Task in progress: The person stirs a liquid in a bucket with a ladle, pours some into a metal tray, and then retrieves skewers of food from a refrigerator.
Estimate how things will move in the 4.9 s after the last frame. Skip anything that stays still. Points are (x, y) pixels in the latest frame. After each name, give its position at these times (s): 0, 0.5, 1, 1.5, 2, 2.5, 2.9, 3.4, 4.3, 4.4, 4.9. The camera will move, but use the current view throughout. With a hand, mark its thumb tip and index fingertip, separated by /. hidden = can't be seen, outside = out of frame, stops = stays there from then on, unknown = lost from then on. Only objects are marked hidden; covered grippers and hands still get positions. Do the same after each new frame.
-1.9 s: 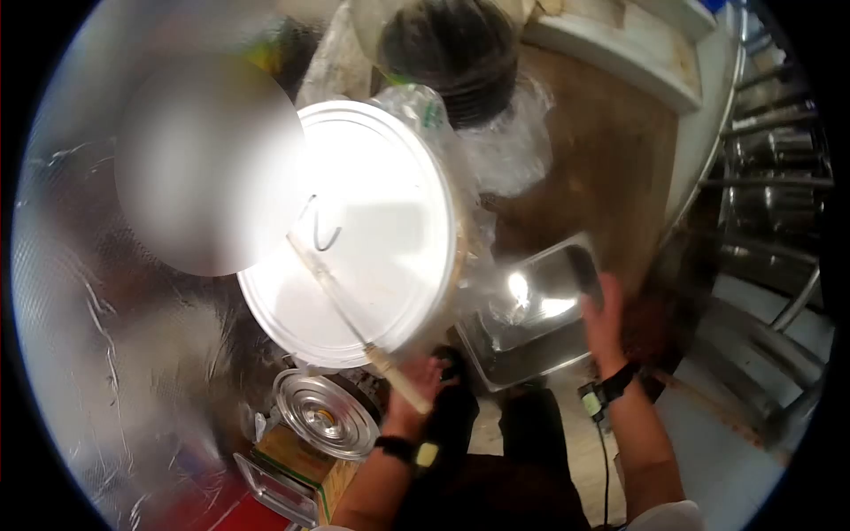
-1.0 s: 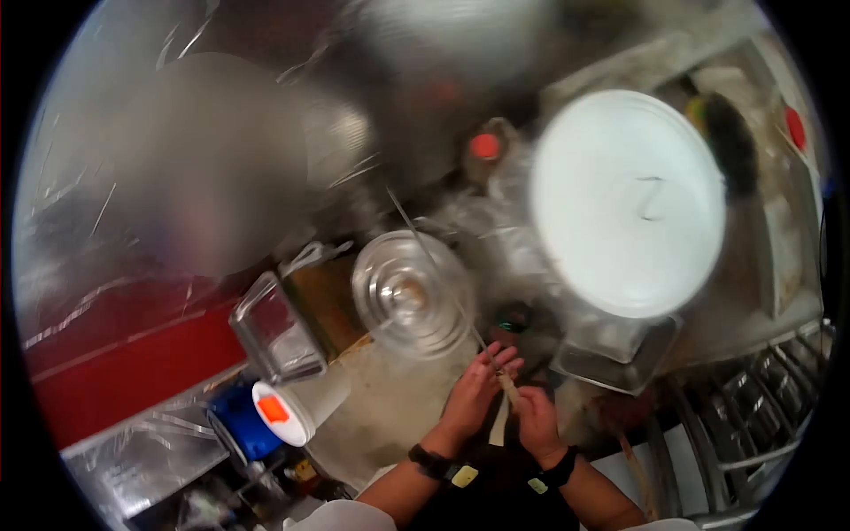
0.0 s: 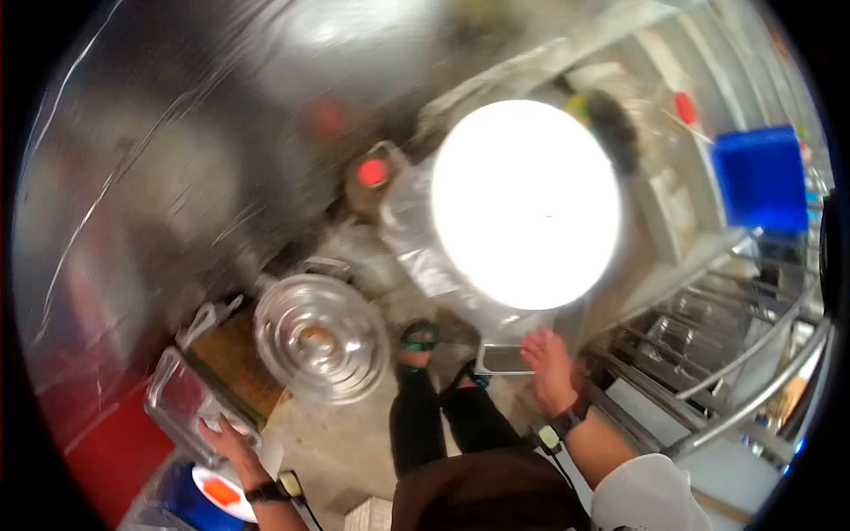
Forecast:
white bucket lid with plastic liner: (526, 204) (526, 204) (538, 206) (545, 184) (497, 55) outside (265, 477) (235, 425) (251, 376) (260, 374) (313, 397)
long-handled ladle: hidden hidden hidden hidden (627, 277) (570, 275) hidden hidden hidden hidden (575, 193)
left hand: (215, 412)/(198, 409) (492, 302)/(427, 281) (563, 343)/(588, 293) (591, 272)/(587, 248) (589, 28)/(570, 2) unknown
right hand: (546, 332)/(536, 327) (617, 286)/(582, 280) (593, 274)/(601, 276) (619, 267)/(619, 256) (647, 370)/(664, 346) (558, 289)/(551, 302) (485, 255)/(488, 266) (551, 242)/(548, 244) (514, 219)/(511, 227) (519, 240)/(514, 237) (559, 244)/(565, 260)

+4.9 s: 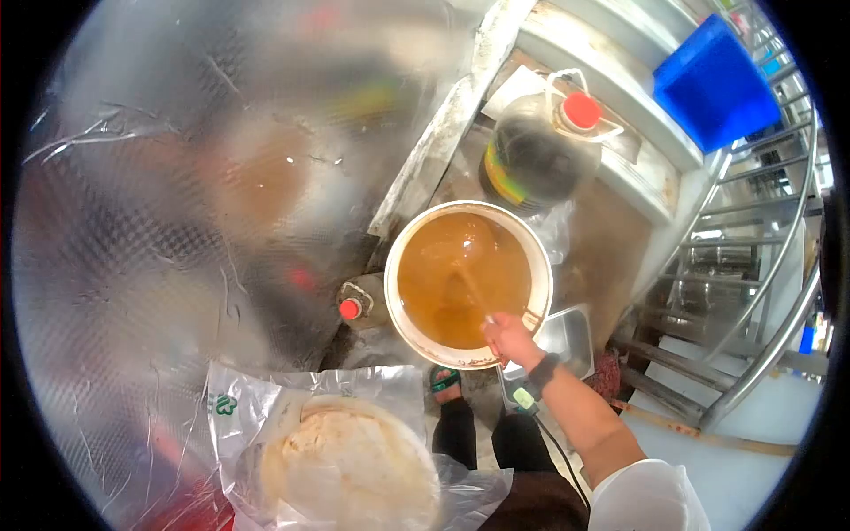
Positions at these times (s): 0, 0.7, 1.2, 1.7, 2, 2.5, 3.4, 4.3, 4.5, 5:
white bucket lid with plastic liner: (348, 469) (352, 471) (336, 463) (351, 467) (358, 474) (389, 497) (414, 513) (399, 520) (399, 528) (390, 519)
long-handled ladle: (470, 288) (473, 286) (470, 285) (472, 290) (473, 299) (528, 354) (592, 397) (578, 394) (581, 398) (575, 387)
left hand: (317, 526)/(309, 511) (311, 530)/(303, 511) (297, 527)/(295, 507) outside/(317, 523) outside/(324, 527) outside outside outside outside outside
right hand: (483, 322)/(491, 332) (487, 341)/(490, 344) (476, 346)/(479, 350) (487, 356)/(487, 359) (493, 368)/(492, 370) (538, 410)/(535, 413) (599, 435)/(599, 436) (592, 425)/(594, 402) (593, 429)/(598, 406) (585, 416)/(591, 395)

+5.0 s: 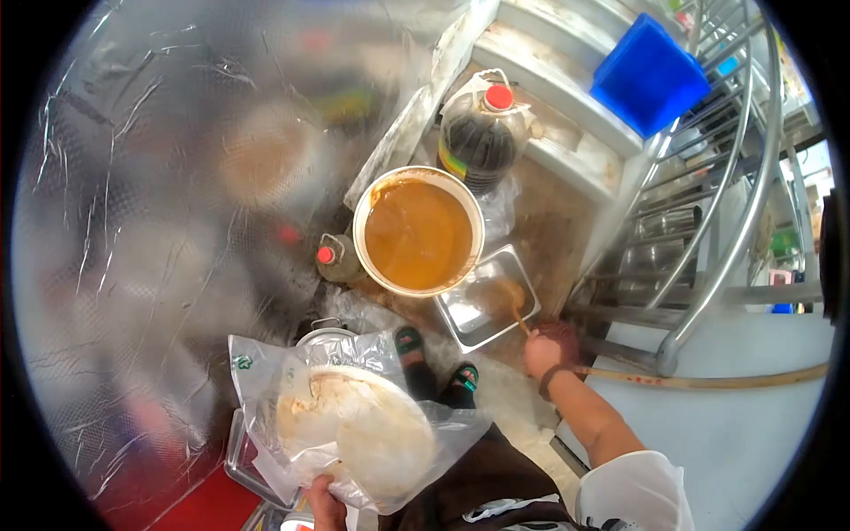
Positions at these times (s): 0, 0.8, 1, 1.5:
white bucket lid with plastic liner: (355, 433) (355, 427) (355, 426) (341, 417)
long-handled ladle: (515, 312) (550, 339) (554, 325) (450, 233)
left hand: (330, 475)/(321, 457) (327, 471)/(325, 462) (325, 469)/(321, 459) (323, 460)/(312, 444)
right hand: (533, 346)/(536, 326) (604, 374)/(589, 383) (617, 371)/(600, 378) (477, 262)/(482, 263)

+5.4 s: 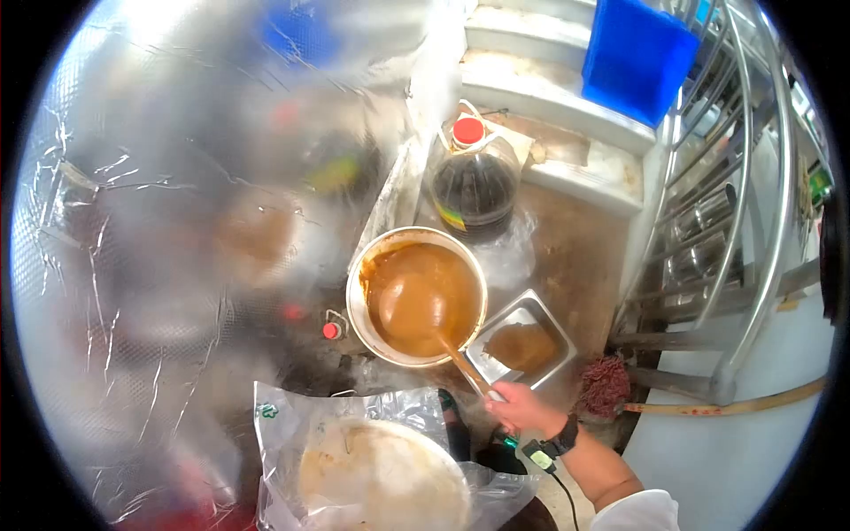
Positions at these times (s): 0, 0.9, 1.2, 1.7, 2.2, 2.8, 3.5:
white bucket lid with plastic liner: (382, 485) (388, 513) (378, 517) (362, 520) (356, 517) (356, 511) (357, 499)
long-handled ladle: (442, 339) (534, 374) (525, 369) (532, 367) (528, 370) (522, 370) (540, 385)
left hand: outside outside outside outside outside outside outside/(324, 523)
right hand: (486, 402)/(489, 404) (560, 406)/(565, 404) (542, 398)/(546, 386) (552, 401)/(555, 377) (548, 405)/(554, 386) (541, 398)/(549, 397) (583, 412)/(576, 420)

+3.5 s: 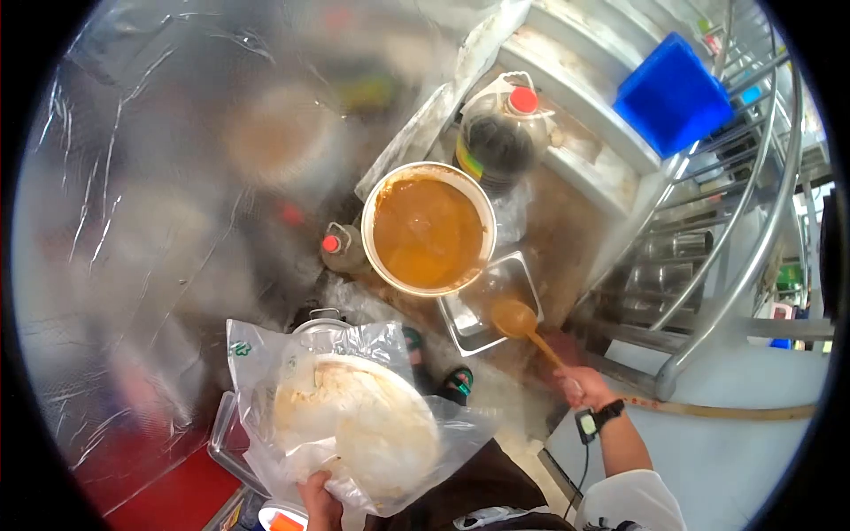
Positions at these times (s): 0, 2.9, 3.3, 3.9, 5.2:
white bucket lid with plastic liner: (356, 426) hidden (371, 407) (370, 423) (340, 431)
long-handled ladle: (533, 336) hidden (452, 262) (531, 321) (509, 321)

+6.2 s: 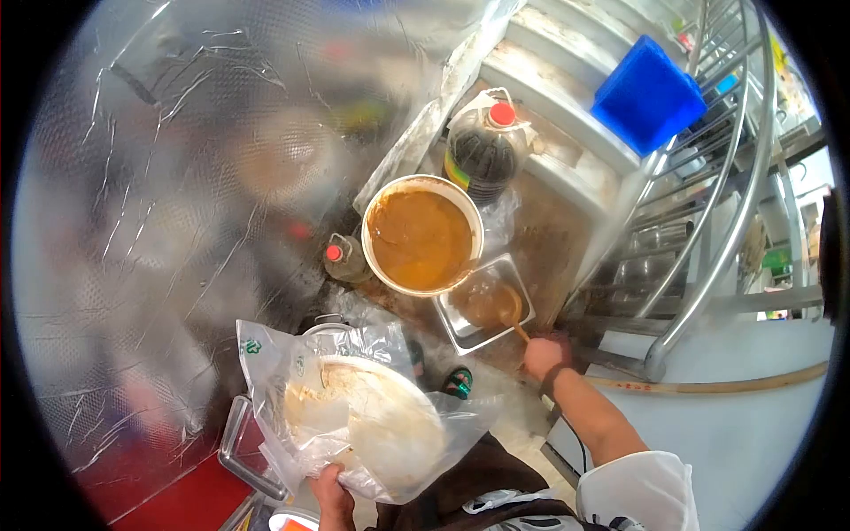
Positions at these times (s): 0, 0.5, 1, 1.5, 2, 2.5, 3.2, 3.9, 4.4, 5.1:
white bucket lid with plastic liner: (364, 423) (370, 423) (365, 413) (348, 402) (369, 405) (384, 411) (372, 412) (368, 414) (363, 412) (383, 431)
long-handled ladle: (514, 321) (545, 328) (455, 259) (402, 238) (426, 240) (531, 295) (522, 306) (547, 322) (446, 268) (460, 277)
left hand: (337, 465)/(335, 456) (343, 464)/(334, 448) (341, 456)/(332, 441) (331, 462)/(335, 446) (339, 468)/(346, 454) (363, 453)/(352, 442) (351, 458)/(339, 444) (343, 457)/(336, 444) (340, 460)/(332, 447) (356, 477)/(359, 472)
right hand: (532, 349)/(536, 351) (574, 370)/(567, 375) (482, 303)/(486, 308) (415, 271)/(421, 276) (462, 295)/(467, 304) (570, 355)/(568, 364) (546, 340)/(550, 333) (583, 370)/(574, 374) (451, 300)/(451, 309) (467, 310)/(480, 300)

